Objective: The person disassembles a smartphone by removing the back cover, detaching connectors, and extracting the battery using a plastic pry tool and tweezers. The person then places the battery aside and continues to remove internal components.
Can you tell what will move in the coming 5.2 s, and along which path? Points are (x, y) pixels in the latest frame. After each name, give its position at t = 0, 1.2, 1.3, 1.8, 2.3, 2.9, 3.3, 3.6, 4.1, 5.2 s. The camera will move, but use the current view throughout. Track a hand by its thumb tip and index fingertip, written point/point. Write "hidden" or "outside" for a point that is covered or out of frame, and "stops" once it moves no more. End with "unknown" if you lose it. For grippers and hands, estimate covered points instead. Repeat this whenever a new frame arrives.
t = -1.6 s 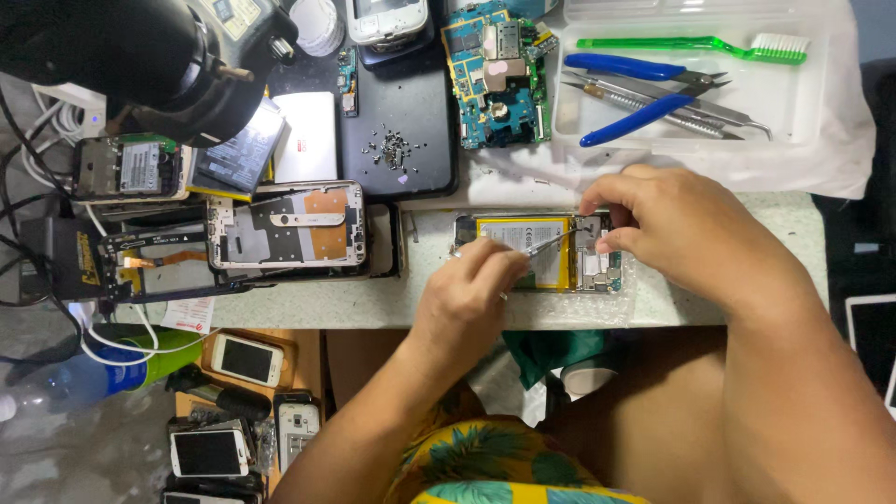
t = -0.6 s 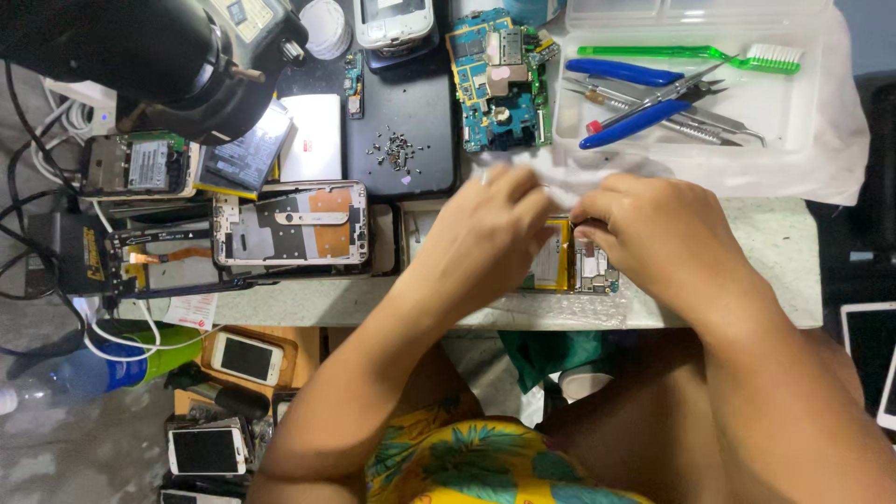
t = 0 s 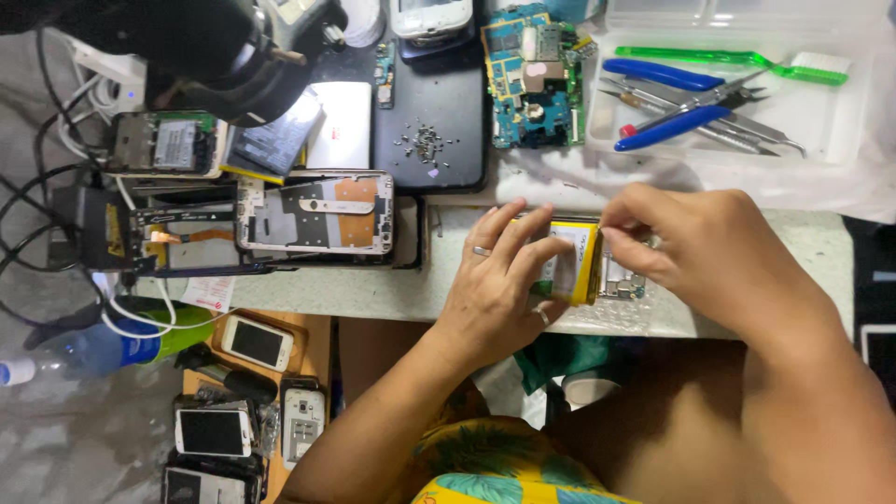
yellow-edged phone battery: (557, 259) (338, 97) (341, 97) (331, 105) stops
opened smartphone with orange ribbon cables: (605, 266) (549, 264) (549, 264) (552, 258) (556, 256) (552, 249) (549, 252) (550, 248) (567, 268) (551, 244)
thin metal screwdriver with red cap: (686, 105) (686, 105) (686, 105) (686, 105) (686, 105) (686, 105) (686, 105) (686, 105) (682, 98) (487, 162)
left hand: (560, 298)/(559, 241) (347, 105)/(342, 90) (350, 106)/(347, 109) (394, 152)/(399, 152) (503, 294)/(491, 279) (495, 281)/(486, 269) (497, 286)/(490, 268) (506, 292)/(497, 276) (653, 151)/(643, 129) (482, 172)/(492, 147)
right hand: (608, 237)/(615, 219) (613, 220)/(624, 205) (615, 220)/(625, 206) (614, 280)/(603, 217) (615, 308)/(609, 210) (609, 304)/(603, 201) (620, 311)/(597, 201) (625, 296)/(593, 200) (616, 310)/(616, 225) (611, 277)/(614, 193)

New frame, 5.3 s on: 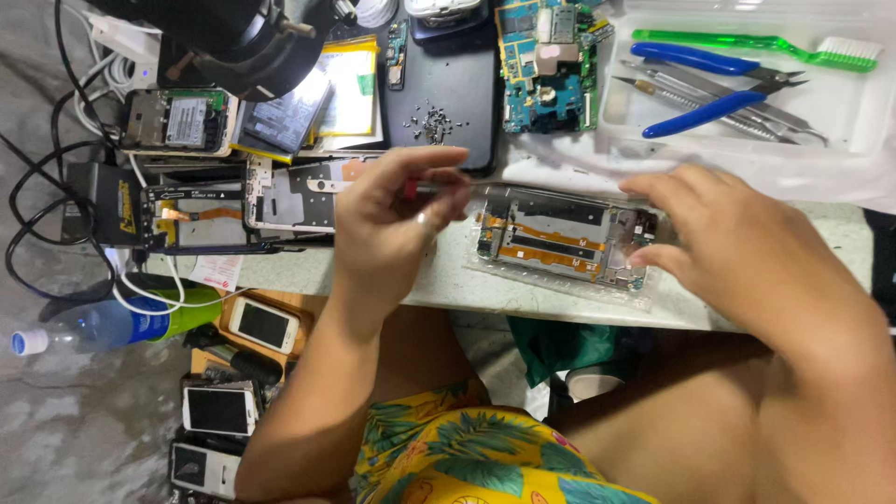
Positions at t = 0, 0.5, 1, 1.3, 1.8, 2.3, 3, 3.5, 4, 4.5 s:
opened smartphone with orange ribbon cables: (566, 238) (570, 239) (579, 236) (583, 230) (583, 230) (533, 209) (509, 208) stops
thin metal screwdriver with red cap: (473, 188) (547, 238) (576, 242) hidden hidden hidden hidden hidden hidden hidden
left hand: (465, 193)/(460, 153) (528, 242)/(541, 218) (545, 258)/(559, 237) (575, 262)/(598, 243) (591, 260)/(602, 242) (621, 265)/(640, 248) (631, 245)/(634, 221) (630, 253)/(648, 223) (626, 251)/(634, 223) (634, 230)/(620, 218)
right hand: (638, 259)/(639, 186) (630, 266)/(633, 211) (626, 265)/(624, 217) (626, 266)/(623, 219) (618, 269)/(620, 220) (629, 262)/(622, 216) (630, 269)/(646, 203) (633, 295)/(647, 229) (628, 291)/(642, 216) (631, 287)/(627, 201)

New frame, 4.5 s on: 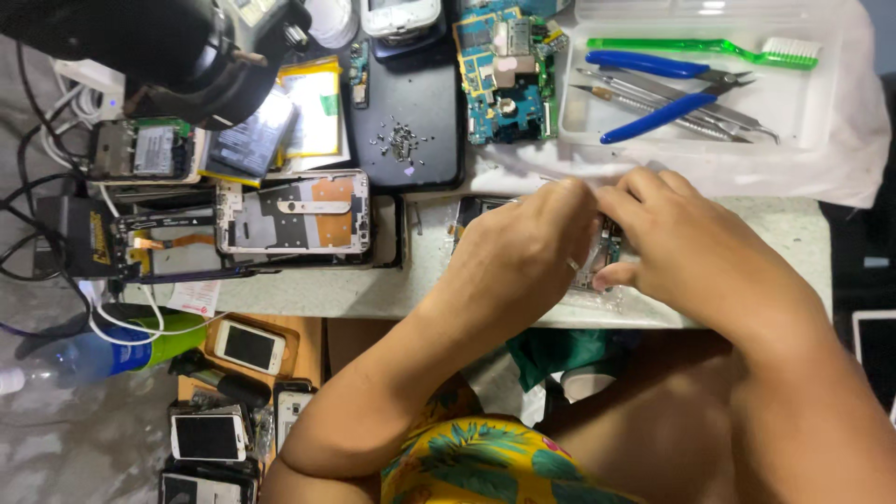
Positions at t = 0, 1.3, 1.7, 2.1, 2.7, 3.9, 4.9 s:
opened smartphone with orange ribbon cables: (479, 213) (530, 229) (529, 239) (526, 235) (526, 240) (525, 229) (525, 232)
left hand: (589, 225)/(574, 215) (560, 277)/(556, 274) (596, 335)/(594, 326) (582, 303)/(578, 297) (587, 317)/(587, 307) (572, 299)/(579, 292) (551, 291)/(546, 286)
right hand: (598, 281)/(589, 197) (587, 258)/(583, 247) (591, 280)/(566, 270) (594, 284)/(569, 269) (591, 282)/(569, 264) (596, 273)/(584, 262) (572, 287)/(559, 271)

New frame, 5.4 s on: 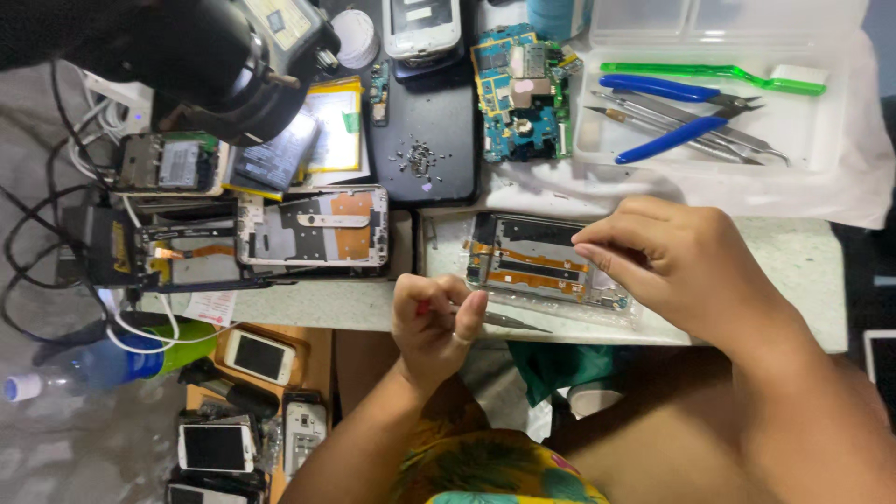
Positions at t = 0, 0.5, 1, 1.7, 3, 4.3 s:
thin metal screwdriver with red cap: (483, 316) (494, 308) (489, 291) (528, 297) (530, 305) (540, 302)
left hand: (481, 295)/(444, 298) (492, 286)/(458, 292) (493, 280)/(458, 280) (523, 309)/(508, 296) (528, 319)/(532, 298) (534, 314)/(537, 295)
right hand: (582, 251)/(584, 234) (423, 169)/(428, 165) (553, 224)/(558, 210) (601, 305)/(581, 251) stops

